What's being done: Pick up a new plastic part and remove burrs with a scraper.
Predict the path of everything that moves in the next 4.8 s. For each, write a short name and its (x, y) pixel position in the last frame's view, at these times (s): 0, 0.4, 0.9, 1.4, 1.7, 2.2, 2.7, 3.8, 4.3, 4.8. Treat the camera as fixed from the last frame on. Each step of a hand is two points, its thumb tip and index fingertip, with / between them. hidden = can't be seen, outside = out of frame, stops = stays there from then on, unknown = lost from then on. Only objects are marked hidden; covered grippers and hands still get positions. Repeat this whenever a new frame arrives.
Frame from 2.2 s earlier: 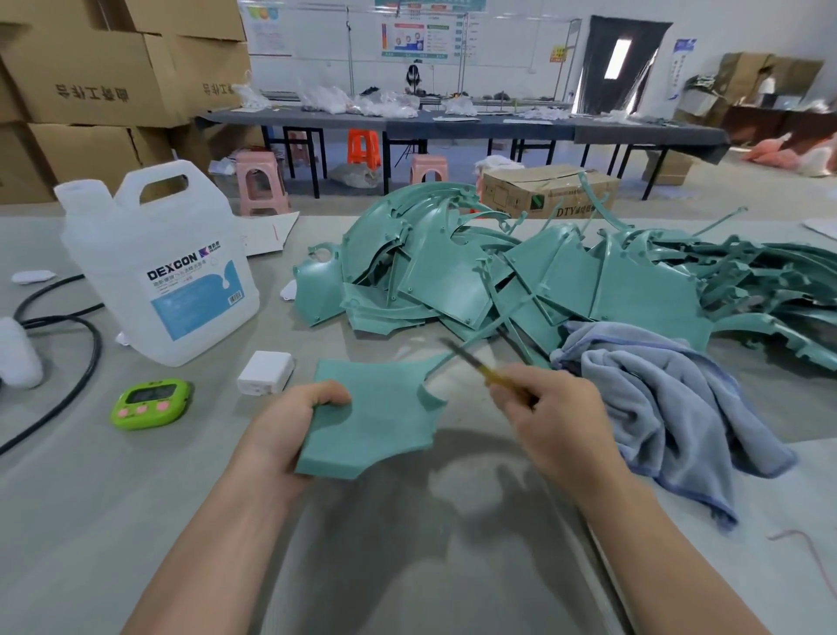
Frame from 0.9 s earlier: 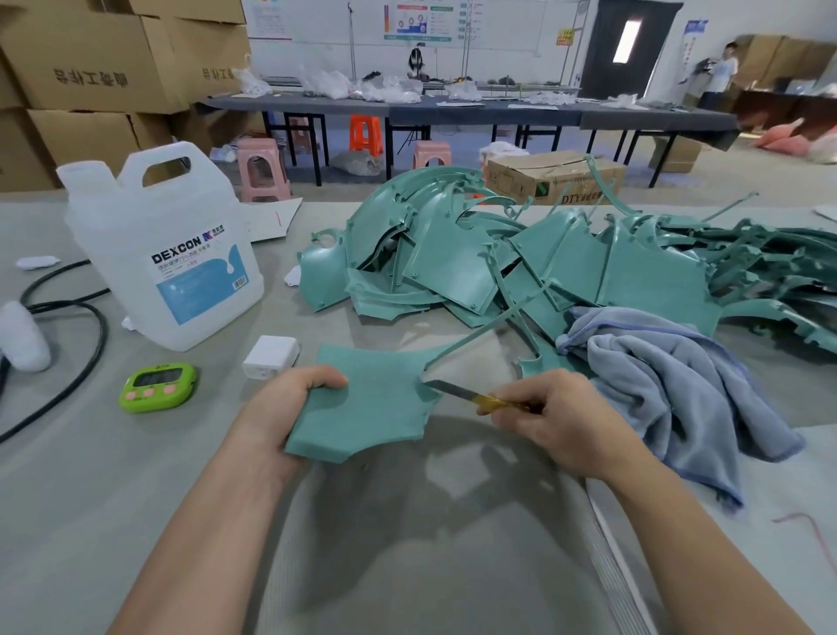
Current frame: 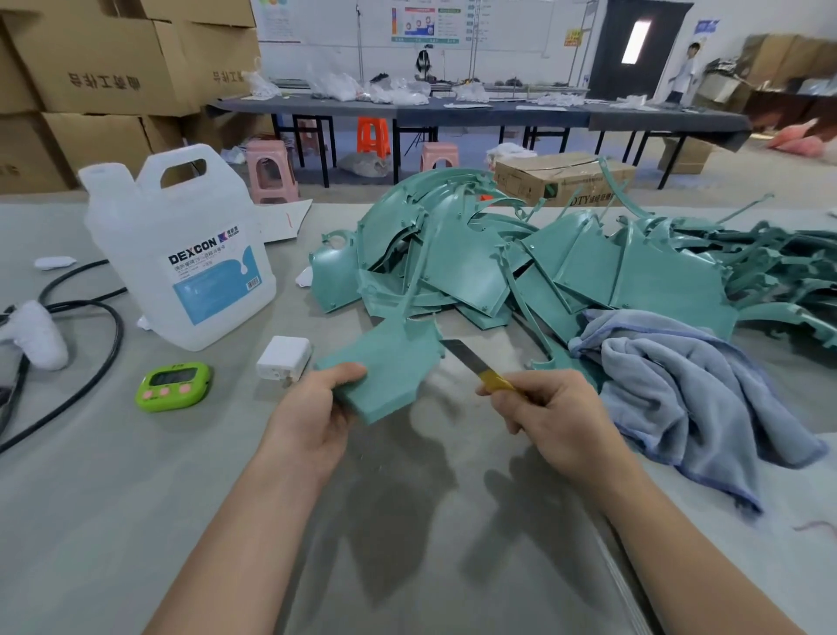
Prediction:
green plastic part: (390, 364) (403, 363) (407, 369) (400, 364) (393, 354) (427, 406) (386, 346) (396, 355) (392, 358) (398, 353)
yellow-handled scraper: (484, 371) (458, 394) (460, 391) (488, 359) (467, 371) (479, 370) (470, 368) (518, 339) (472, 364) (502, 345)
left hand: (369, 374)/(371, 357) (377, 382)/(382, 361) (377, 391)/(388, 372) (373, 386)/(382, 368) (376, 376)/(376, 351) (399, 397)/(410, 392) (361, 366)/(364, 370) (373, 372)/(378, 366) (376, 371)/(379, 369) (375, 371)/(364, 372)
right hand: (491, 392)/(479, 391) (469, 413)/(457, 415) (470, 408)/(462, 415) (493, 381)/(481, 386) (460, 404)/(448, 413) (482, 405)/(470, 415) (470, 396)/(457, 402) (515, 370)/(500, 377) (473, 386)/(472, 416) (501, 373)/(500, 404)

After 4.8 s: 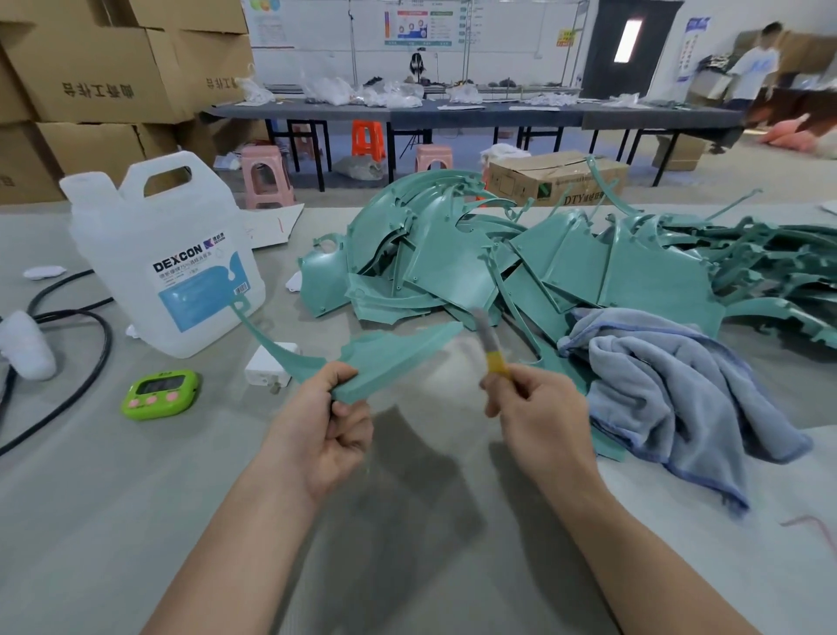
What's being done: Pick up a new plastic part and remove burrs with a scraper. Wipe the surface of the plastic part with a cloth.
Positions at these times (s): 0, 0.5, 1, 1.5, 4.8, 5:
green plastic part: (386, 356) (392, 382) (405, 415) (369, 429) hidden (417, 459)
yellow-handled scraper: (490, 346) (503, 407) (503, 407) hidden hidden hidden
blue-grey cloth: (684, 393) (684, 393) (579, 348) (510, 404) hidden (493, 370)
left hand: (363, 375)/(352, 376) (358, 377)/(364, 387) (350, 369)/(362, 391) (359, 373)/(394, 369) unknown
right hand: (490, 374)/(489, 405) (556, 377)/(571, 404) (587, 334)/(586, 332) (383, 354)/(393, 352) unknown

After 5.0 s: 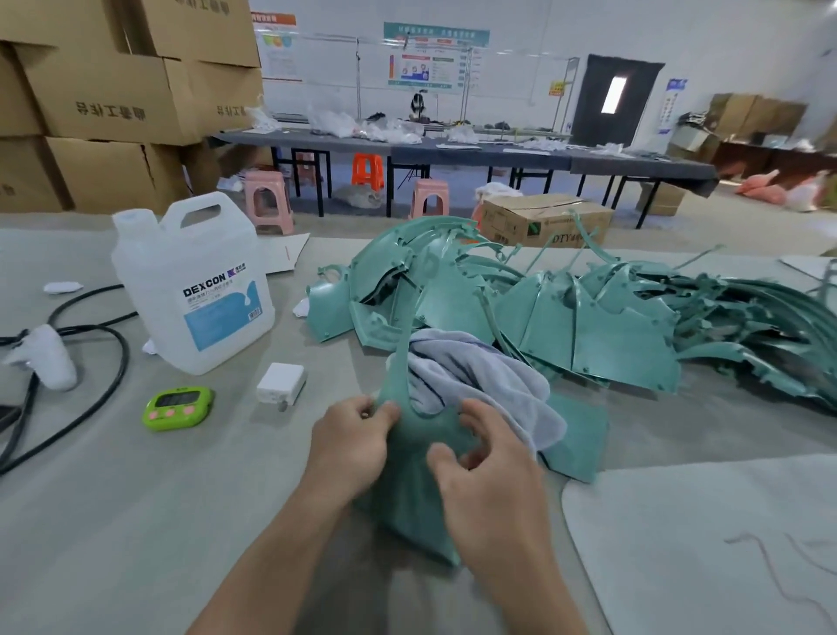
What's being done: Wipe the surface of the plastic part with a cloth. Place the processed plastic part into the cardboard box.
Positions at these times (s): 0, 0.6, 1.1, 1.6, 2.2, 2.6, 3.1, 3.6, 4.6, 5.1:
green plastic part: (412, 471) outside hidden hidden hidden hidden hidden hidden hidden hidden
blue-grey cloth: (484, 380) (484, 380) (484, 380) (484, 380) (484, 380) (442, 449) (428, 435) stops
green plastic part: hidden hidden hidden hidden hidden hidden hidden (437, 293) (397, 381) (353, 383)
left hand: (396, 405)/(390, 434) (605, 520)/(641, 554) outside outside (727, 426)/(784, 443) (326, 384)/(321, 369) (344, 387)/(342, 360) (382, 397)/(372, 363) (368, 402)/(370, 374) unknown
right hand: (431, 443)/(451, 406) (724, 550)/(701, 543) outside outside (659, 414)/(671, 432) (443, 376)/(431, 346) (412, 331)/(405, 336) (456, 224)/(447, 238) (491, 364)/(472, 366) (459, 363)/(447, 365)

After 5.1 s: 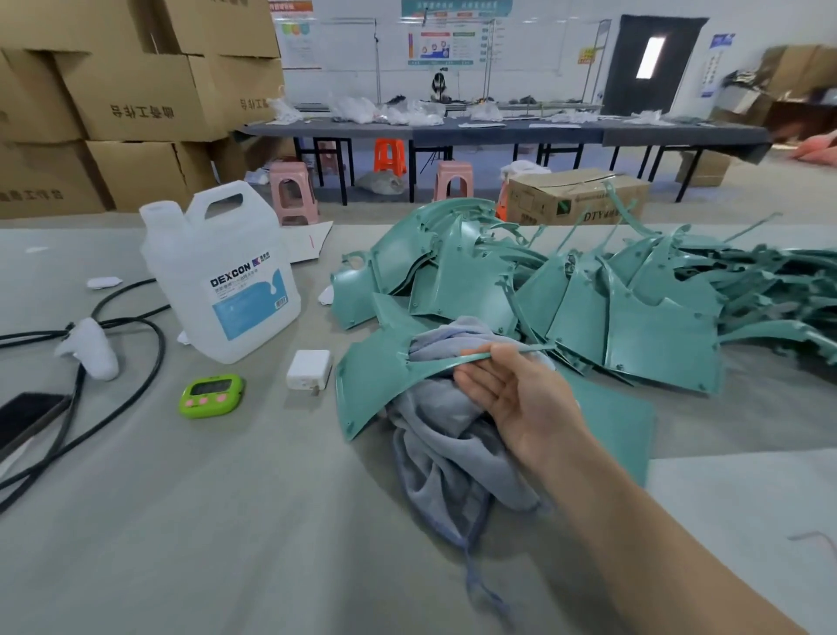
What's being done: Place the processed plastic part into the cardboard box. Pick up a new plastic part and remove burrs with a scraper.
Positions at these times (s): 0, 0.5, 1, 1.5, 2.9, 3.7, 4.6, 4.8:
yellow-handled scraper: hidden hidden hidden hidden (508, 385) (432, 379) (510, 361) (535, 358)
blue-grey cloth: (451, 439) (451, 439) (455, 420) (447, 389) (654, 388) stops
green plastic part: (379, 371) (374, 359) (307, 306) (361, 362) (351, 358) (389, 406) (378, 377) (379, 367)
right hand: (488, 348)/(475, 351) (513, 324)/(503, 330) (476, 353)/(485, 330) (466, 347)/(468, 317) (539, 382)/(536, 394) (445, 396)/(448, 414) (515, 371)/(511, 404) (536, 368)/(529, 403)

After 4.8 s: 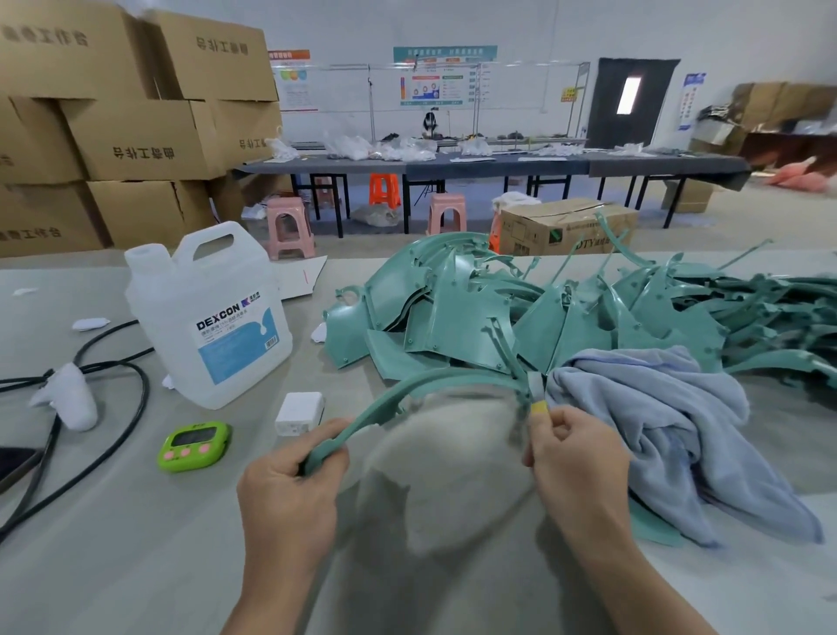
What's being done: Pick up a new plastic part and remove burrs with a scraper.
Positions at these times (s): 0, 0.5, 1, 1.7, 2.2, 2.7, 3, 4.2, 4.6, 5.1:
yellow-handled scraper: (538, 398) (521, 392) (516, 378) (491, 404) (474, 420) (476, 419) (457, 433) (448, 455) (448, 450) (440, 459)
green plastic part: (373, 412) (369, 407) (373, 471) (379, 480) (377, 483) (371, 478) (369, 479) (355, 471) stops
left hand: (342, 447)/(347, 419) (334, 444)/(334, 412) (349, 454)/(355, 439) (350, 464)/(360, 449) (349, 467)/(360, 450) (345, 464)/(353, 449) (345, 463)/(354, 449) (333, 456)/(340, 447) (328, 452)/(333, 445) (332, 454)/(342, 450)
right hand: (539, 409)/(534, 447) (525, 413)/(521, 446) (525, 402)/(527, 429) (504, 421)/(508, 441) (489, 433)/(497, 456) (493, 434)/(506, 461) (472, 451)/(483, 474) (466, 470)/(462, 482) (463, 465)/(469, 482) (458, 466)/(461, 487)

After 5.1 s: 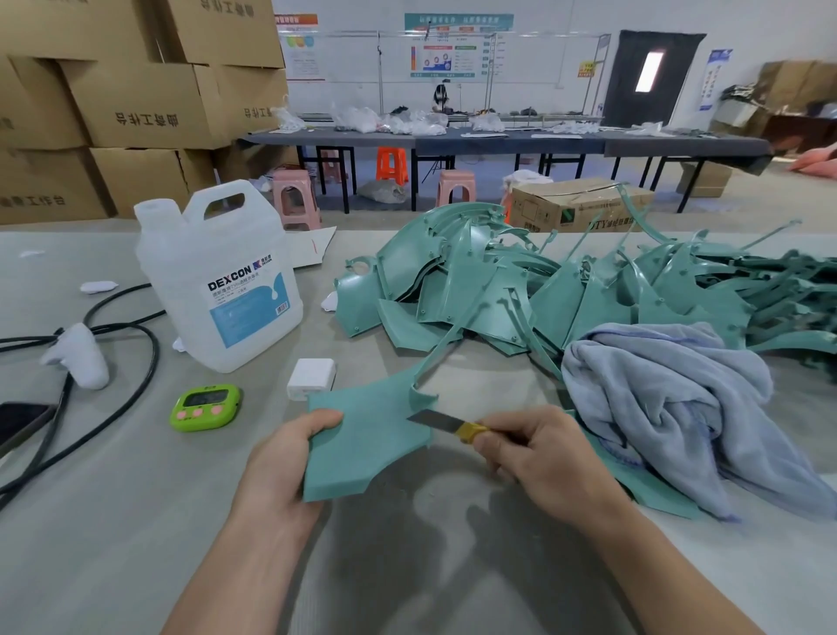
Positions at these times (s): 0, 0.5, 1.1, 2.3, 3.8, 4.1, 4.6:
yellow-handled scraper: (455, 427) (488, 382) (465, 401) (477, 386) (455, 413) (463, 407) (487, 388)
green plastic part: (368, 432) (366, 432) (387, 407) (394, 406) (372, 413) (383, 415) (401, 383)
left hand: (345, 419)/(354, 416) (344, 425)/(353, 418) (358, 426)/(375, 413) (365, 426)/(376, 424) (343, 401)/(354, 398) (352, 403)/(365, 401) (366, 413)/(359, 403)
right hand: (473, 434)/(476, 455) (501, 402)/(493, 407) (480, 423)/(492, 448) (484, 413)/(485, 435) (459, 439)/(450, 430) (461, 430)/(453, 425) (470, 420)/(459, 417)

